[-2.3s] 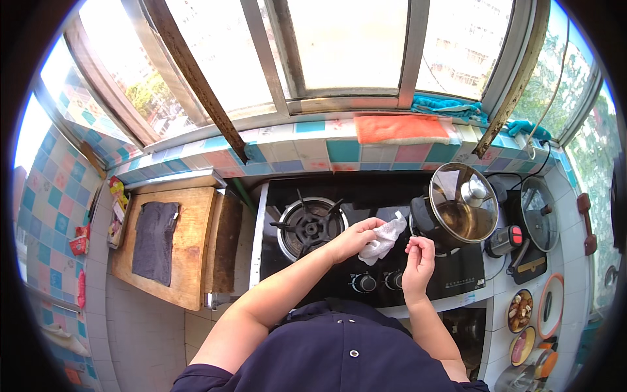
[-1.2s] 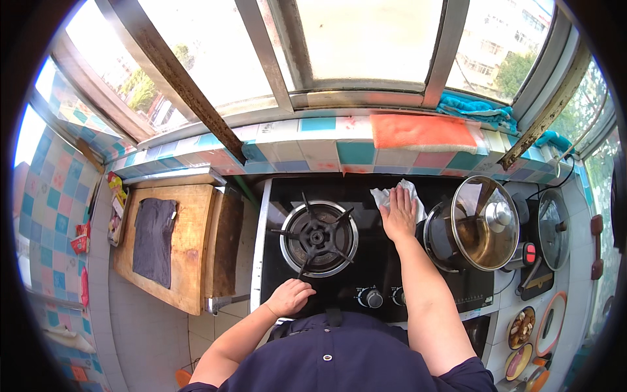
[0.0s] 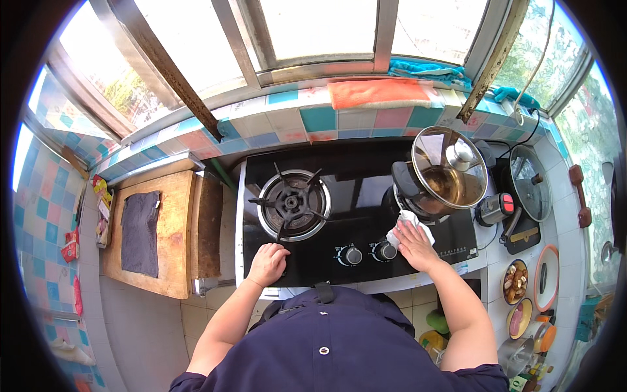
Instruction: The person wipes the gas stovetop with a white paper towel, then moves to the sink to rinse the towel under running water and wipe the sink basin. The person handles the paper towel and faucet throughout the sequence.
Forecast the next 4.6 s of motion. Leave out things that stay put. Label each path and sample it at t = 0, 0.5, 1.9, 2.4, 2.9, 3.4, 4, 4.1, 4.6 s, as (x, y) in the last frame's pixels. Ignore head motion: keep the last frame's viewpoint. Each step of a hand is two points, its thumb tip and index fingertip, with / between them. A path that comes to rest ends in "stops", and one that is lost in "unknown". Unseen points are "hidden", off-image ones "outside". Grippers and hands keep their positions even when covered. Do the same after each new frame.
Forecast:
white paper towel: (409, 230) (449, 229) (369, 254) (408, 257) (409, 238) (354, 226) (326, 234) (316, 253) (268, 263)
left hand: (284, 258)/(287, 253) (298, 265)/(303, 262) (283, 288)/(286, 288) (298, 277)/(302, 275) (299, 277)/(303, 275) (297, 268)/(300, 264) (280, 275)/(283, 271) (275, 278)/(278, 275) (261, 287)/(259, 276)
right hand: (400, 246)/(394, 229) (438, 241)/(440, 223) (361, 261)/(366, 239) (401, 268)/(400, 248) (398, 248)/(396, 228) (346, 248)/(351, 229) (311, 261)/(326, 231) (304, 280)/(313, 247) (269, 281)/(263, 263)

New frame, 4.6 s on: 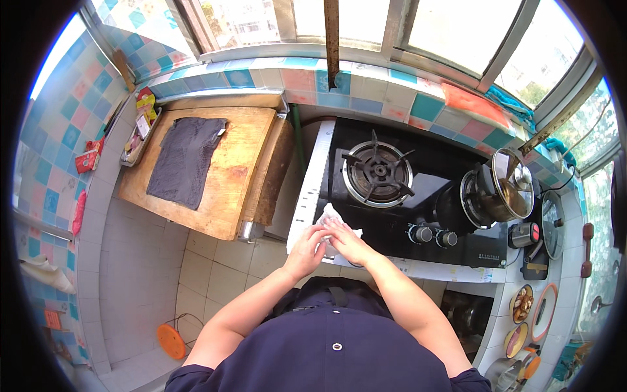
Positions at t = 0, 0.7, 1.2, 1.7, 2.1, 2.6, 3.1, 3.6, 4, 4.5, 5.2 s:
white paper towel: (333, 223) (337, 190) (338, 146) (365, 136) (339, 135) (328, 204) (369, 239) (435, 254) (464, 241) (492, 254) (479, 243)
left hand: (327, 244)/(331, 233) (344, 200)/(342, 179) (339, 166)/(350, 150) (366, 139)/(370, 126) (348, 150)/(346, 133) (334, 225)/(336, 204) (372, 261)/(381, 241) (434, 270)/(445, 251) (461, 264)/(472, 245) (487, 269)/(499, 259) (473, 260)/(485, 248)
right hand: (330, 242)/(327, 223) (379, 242)/(382, 222) (377, 247)/(380, 226) (377, 250)/(379, 228) (376, 248)/(379, 226) (379, 241)/(381, 219) (413, 297)/(422, 277) (451, 334)/(463, 320) (456, 332)/(464, 320) (467, 314)/(475, 303) (470, 297)/(475, 286)

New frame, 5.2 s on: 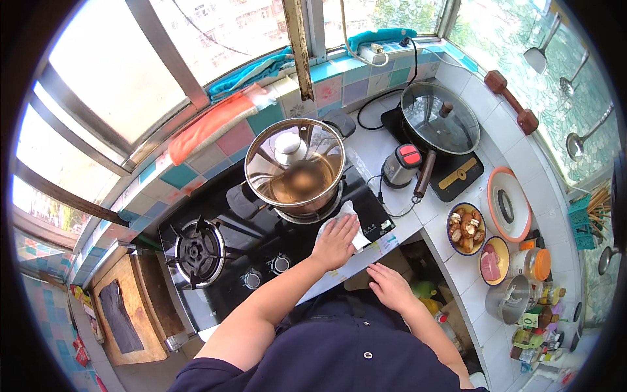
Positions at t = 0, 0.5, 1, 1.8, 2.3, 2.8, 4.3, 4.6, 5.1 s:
white paper towel: (344, 224) (358, 215) (353, 218) hidden hidden hidden (387, 339) outside outside
left hand: (351, 245)/(356, 223) (369, 230)/(369, 211) (331, 238)/(330, 227) (332, 251)/(330, 230) (335, 253)/(332, 233) (332, 249)/(330, 229) (377, 314)/(386, 311) outside outside
right hand: (372, 285)/(370, 270) (376, 249)/(373, 235) (349, 242)/(347, 221) (330, 168)/(325, 153) (306, 153)/(294, 141) (331, 166)/(325, 153) (412, 342)/(398, 330) outside outside

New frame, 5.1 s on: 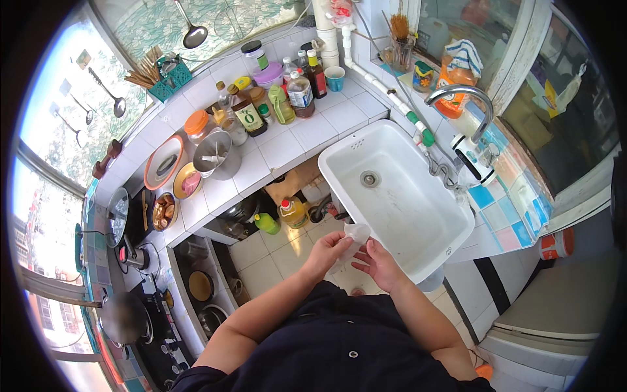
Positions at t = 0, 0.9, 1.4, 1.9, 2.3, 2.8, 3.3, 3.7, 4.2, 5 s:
white paper towel: (355, 238) (351, 203) (374, 202) (358, 178) (342, 193) (340, 188) (334, 191) (347, 178) (343, 200) (351, 211)
left hand: (346, 236)/(351, 238) (342, 191)/(344, 193) (338, 165)/(346, 155) (341, 163)/(347, 158) (339, 161)/(345, 160) stops
right hand: (366, 243)/(360, 236) (359, 201)/(357, 202) (382, 198)/(381, 198) (352, 186)/(355, 178) (345, 200)/(337, 196) (343, 195)/(336, 194) (334, 191)/(332, 190) (347, 183)/(345, 182) (348, 209)/(342, 206) (362, 222)/(351, 218)

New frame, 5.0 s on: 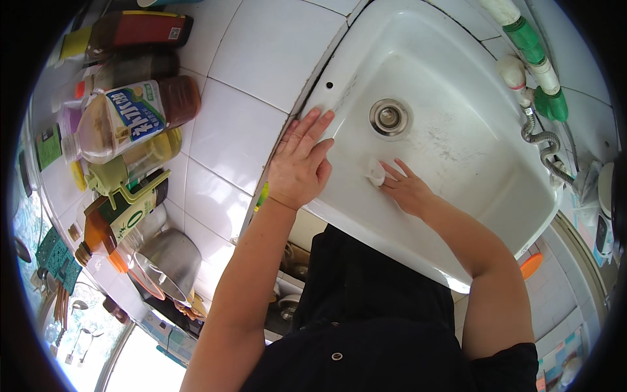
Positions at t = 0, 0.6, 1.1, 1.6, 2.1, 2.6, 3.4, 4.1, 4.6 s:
white paper towel: (375, 173) (354, 165) (387, 114) (371, 98) (378, 74) (451, 35) (470, 51) (503, 96) (499, 115)
left hand: (317, 154)/(330, 146) (317, 152)/(329, 146) (317, 156)/(329, 148) (319, 157)/(330, 148) (319, 158)/(331, 148) (318, 156)/(328, 149) (316, 154)/(326, 148) (316, 153)/(329, 146) (358, 169)/(359, 164)
right hand: (399, 191)/(379, 184) (373, 182)/(360, 177) (397, 117)/(396, 111) (374, 117)/(372, 96) (379, 81)/(383, 65) (432, 65)/(440, 34) (442, 77)/(470, 47) (497, 111)/(506, 87) (509, 133)/(507, 112)

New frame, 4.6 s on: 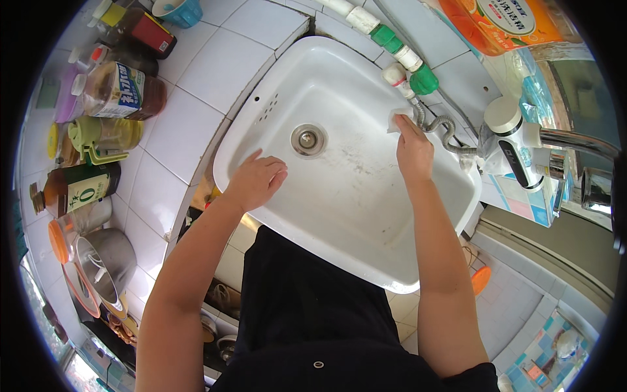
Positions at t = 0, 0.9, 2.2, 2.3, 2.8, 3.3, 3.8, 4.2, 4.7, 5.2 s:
white paper towel: (399, 120) (427, 144) (434, 112) (434, 113) (473, 118) (478, 113) (484, 106) (516, 105) (500, 107) (507, 98)
left hand: (279, 175)/(280, 172) (299, 190)/(291, 194) (333, 255)/(322, 236) (333, 254)/(320, 237) (333, 253)/(319, 237) (335, 252)/(321, 239) (334, 251)/(320, 238) (334, 249)/(320, 237) stops
right hand: (410, 133)/(405, 115) (426, 141)/(451, 132) (424, 123)/(431, 120) (428, 123)/(433, 122) (483, 116)/(482, 123) (462, 55)/(504, 91) (458, 65)/(493, 95) (502, 126)/(512, 96) (493, 137)/(487, 113) (500, 136)/(496, 111)

